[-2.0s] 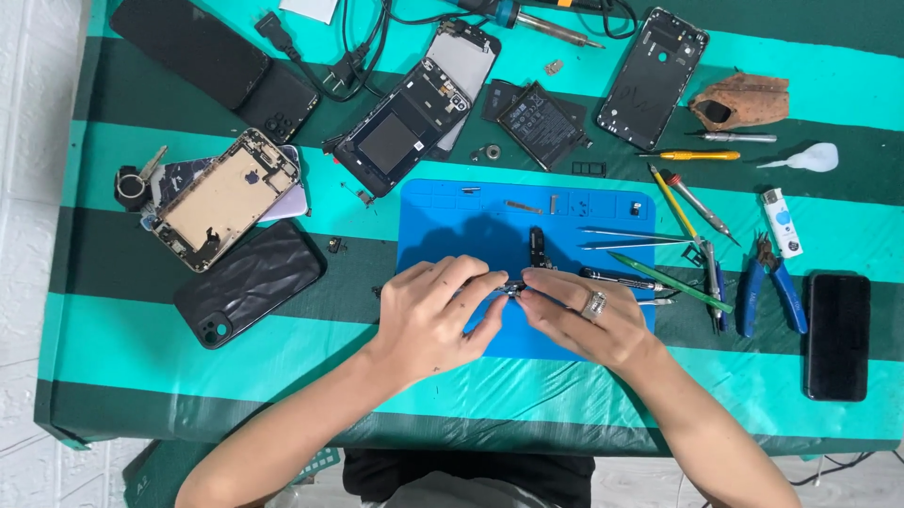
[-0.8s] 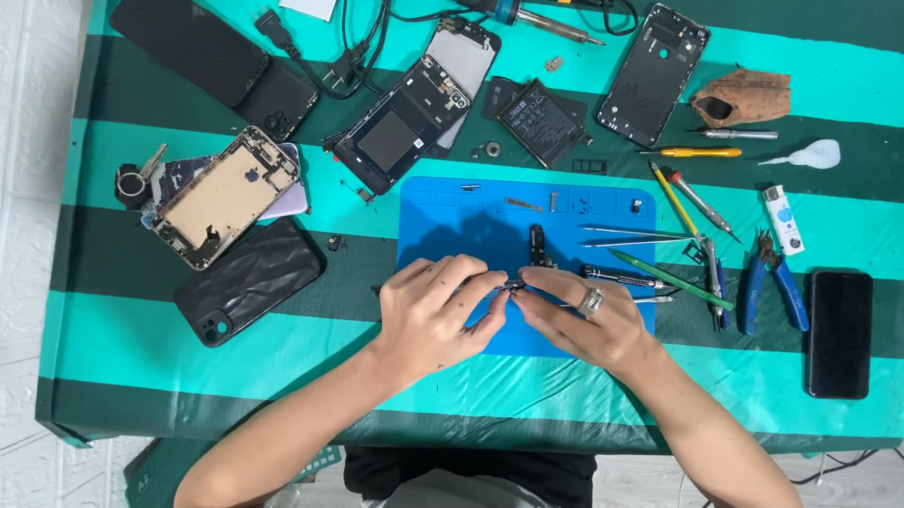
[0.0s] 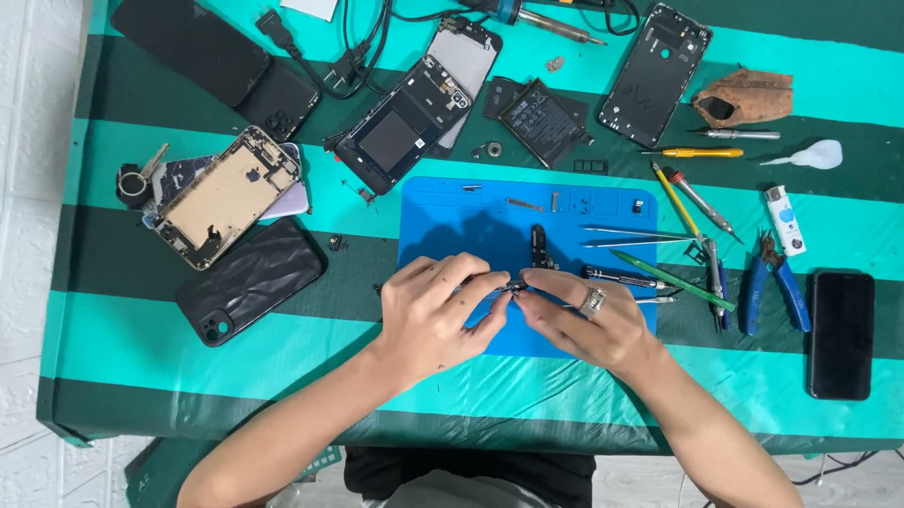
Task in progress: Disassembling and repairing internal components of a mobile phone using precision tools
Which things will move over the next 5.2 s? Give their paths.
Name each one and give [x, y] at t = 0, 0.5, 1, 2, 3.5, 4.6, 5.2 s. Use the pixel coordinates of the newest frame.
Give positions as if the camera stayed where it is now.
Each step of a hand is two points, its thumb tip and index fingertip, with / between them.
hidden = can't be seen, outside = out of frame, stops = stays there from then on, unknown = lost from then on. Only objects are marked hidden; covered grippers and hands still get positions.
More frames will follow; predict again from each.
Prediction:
left hand: [504, 288]/[504, 282] [503, 288]/[503, 283] [500, 286]/[501, 279] [499, 284]/[500, 277] [494, 286]/[498, 273] [496, 330]/[497, 279] [496, 328]/[497, 281]
right hand: [527, 301]/[527, 308] [526, 303]/[527, 311] [522, 294]/[524, 302] [520, 294]/[522, 269] [516, 289]/[510, 291] [517, 283]/[518, 273] [521, 284]/[514, 273]

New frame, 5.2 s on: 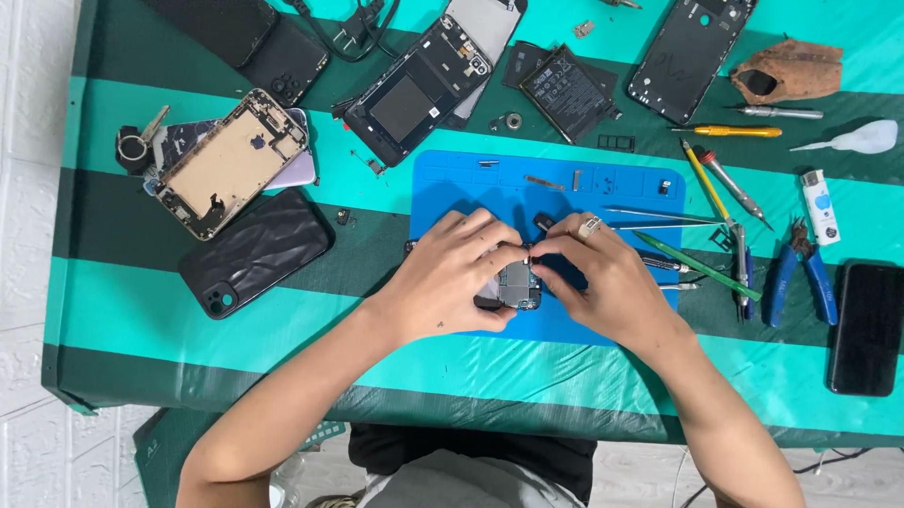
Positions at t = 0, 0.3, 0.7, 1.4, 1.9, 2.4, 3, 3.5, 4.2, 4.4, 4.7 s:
opened phone with exposed circuit board: [487, 284] [486, 284] [487, 284] [482, 279] [473, 275] [473, 275] [484, 277] [482, 279] [482, 281] [481, 281] [508, 292]
tiny black camera module: [530, 258] [532, 261] [542, 259] [548, 262] [536, 277] [537, 287] [540, 252] [533, 257] stops
left hand: [511, 309]/[515, 261] [508, 308]/[515, 262] [509, 309]/[519, 249] [530, 282]/[538, 251] [520, 273]/[524, 280] [527, 273]/[537, 286] [496, 305]/[508, 258] [503, 313]/[504, 255] [503, 311]/[516, 264] [505, 312]/[511, 264] [512, 314]/[513, 269]
right hand: [539, 265]/[533, 253] [540, 268]/[534, 258] [555, 265]/[546, 259] [556, 273]/[548, 257] [545, 277]/[530, 274] [541, 292]/[530, 291] [550, 253]/[543, 248] [544, 259]/[535, 257] stops

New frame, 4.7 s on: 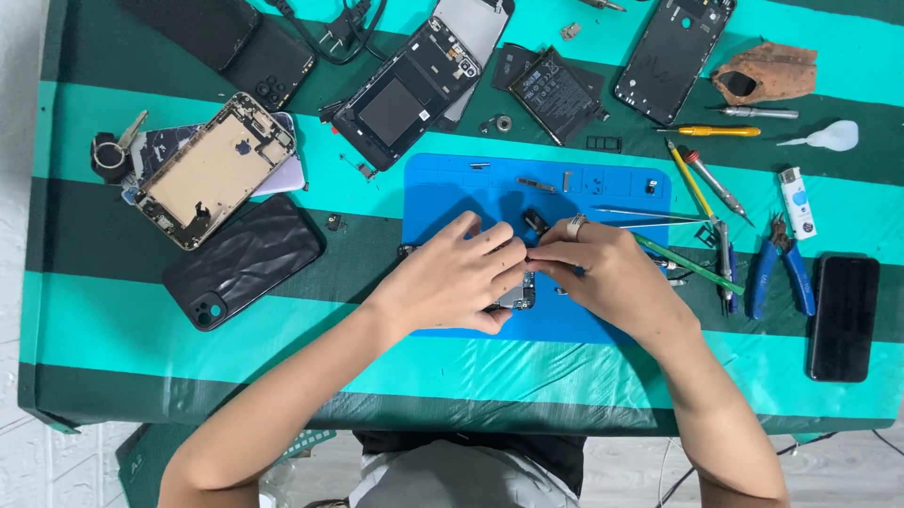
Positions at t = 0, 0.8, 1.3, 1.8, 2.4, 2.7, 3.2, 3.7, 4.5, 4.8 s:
small square silver and black camera module: [651, 186] [651, 186] [651, 186] [651, 186] [651, 186] [651, 186] [651, 186] [651, 186] [651, 186] [632, 201]
right hand: [537, 262]/[528, 260] [539, 266]/[529, 261] [538, 263]/[529, 259] [537, 262]/[529, 259] [537, 263]/[529, 259] [537, 259]/[530, 262] [536, 262]/[531, 261] [542, 260]/[532, 257] [554, 263]/[534, 270] [655, 181]/[654, 174]

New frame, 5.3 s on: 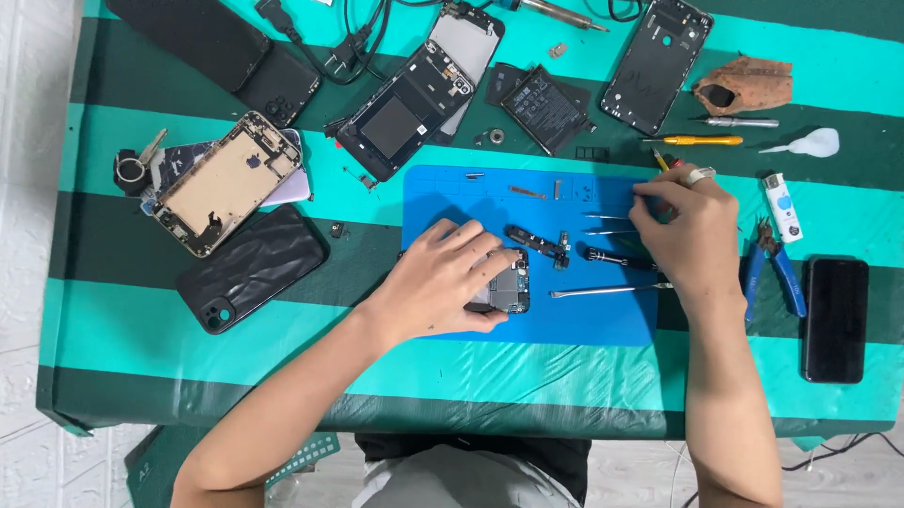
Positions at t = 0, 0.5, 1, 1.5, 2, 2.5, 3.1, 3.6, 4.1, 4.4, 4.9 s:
opened phone with exposed circuit board: [480, 289] [475, 298] [475, 299] [474, 299] [476, 301] [490, 306] [489, 303] [492, 305] [491, 302] [494, 307] [483, 297]
small square silver and black camera module: [584, 234] [548, 262] [525, 270] [513, 268] [512, 269] [517, 272] hidden hidden hidden hidden hidden
left hand: [509, 312]/[511, 255] [495, 326]/[486, 276] [497, 326]/[482, 279] [495, 330]/[490, 270] [497, 330]/[495, 277] [506, 338]/[489, 283] [507, 333]/[493, 278] [517, 336]/[490, 288] [512, 332]/[497, 278] [522, 332]/[511, 272] [507, 327]/[513, 266]
right hand: [637, 197]/[636, 188] [553, 261]/[547, 263] [534, 276]/[543, 241] [529, 273]/[525, 245] [523, 275]/[516, 235] [527, 275]/[518, 239] [532, 278]/[509, 272] [534, 288]/[518, 283] [553, 275]/[538, 276] [599, 240]/[585, 244] [649, 184]/[642, 181]

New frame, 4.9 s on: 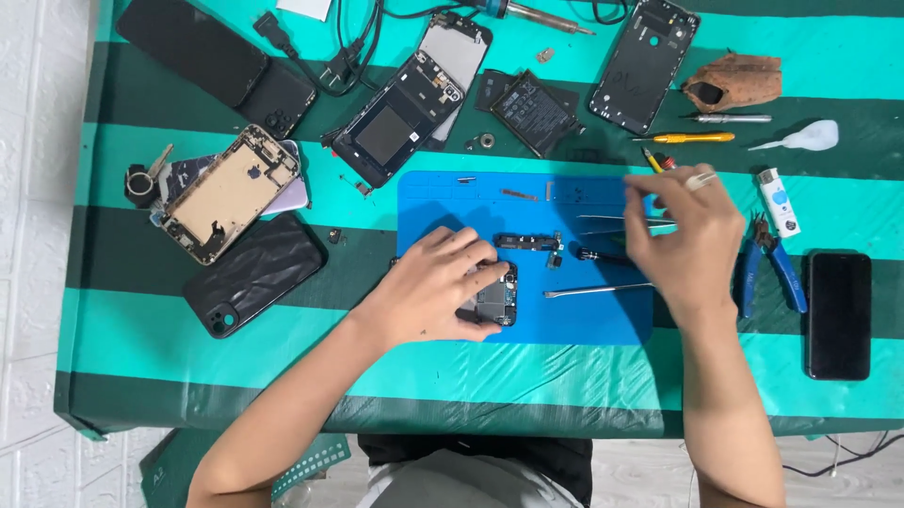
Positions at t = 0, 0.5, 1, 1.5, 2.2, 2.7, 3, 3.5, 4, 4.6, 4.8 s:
opened phone with exposed circuit board: [476, 298] [476, 296] [464, 296] stops
small silver metal bracket: [548, 190] [548, 190] [546, 197] [545, 192] [543, 185] [544, 188] [524, 217] [483, 276] [498, 270] [497, 272] hidden
left hand: [500, 327]/[505, 267] [487, 328]/[499, 271] [475, 328]/[475, 265] [472, 328]/[471, 269] [464, 329]/[467, 267] [465, 327]/[467, 267] [464, 328]/[467, 267] [463, 330]/[469, 265] [466, 326]/[479, 259] [465, 324]/[474, 264] [465, 325]/[472, 266]
right hand: [635, 183]/[627, 180] [588, 194]/[577, 190] [558, 183]/[551, 189] [564, 182]/[564, 178] [552, 177]/[545, 178] [551, 181]/[553, 182] [563, 179]/[561, 183] [504, 276]/[482, 287] [510, 273]/[493, 250] [508, 272]/[490, 247] [506, 266]/[489, 269]

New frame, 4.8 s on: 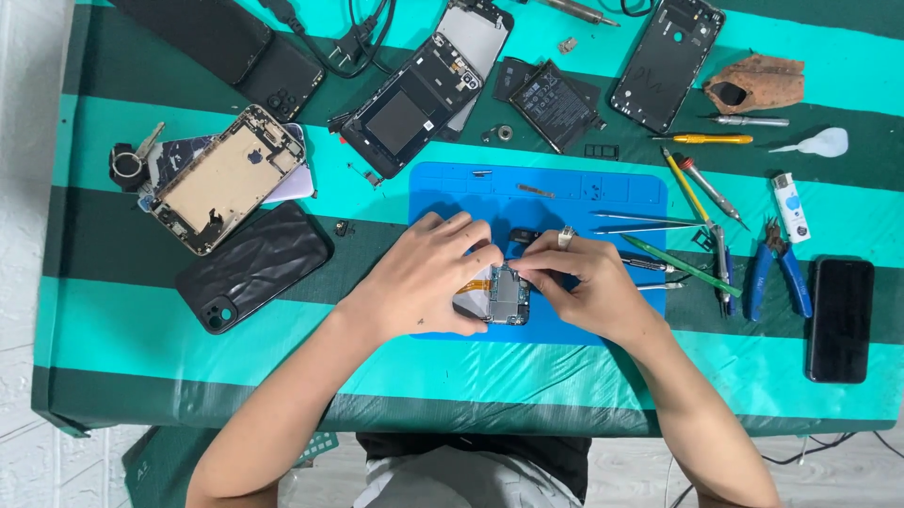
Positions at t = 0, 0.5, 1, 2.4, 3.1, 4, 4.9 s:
opened phone with exposed circuit board: [472, 294] [473, 293] [473, 293] [478, 284] [474, 285] [449, 292] [455, 292]
black and silver precision screwdriver: [640, 262] [640, 262] [640, 262] [640, 262] [640, 262] [640, 262] [660, 179]
left hand: [480, 325]/[488, 264] [482, 324]/[491, 262] [480, 326]/[492, 259] [505, 275]/[510, 270] [508, 275]/[507, 268] [481, 254]/[482, 252] [489, 257]/[484, 243]
right hand: [526, 266]/[509, 269] [524, 261]/[510, 267] [523, 260]/[511, 266] [530, 279]/[516, 265] [531, 280]/[514, 262] [682, 242]/[669, 234] [643, 185]/[705, 133]

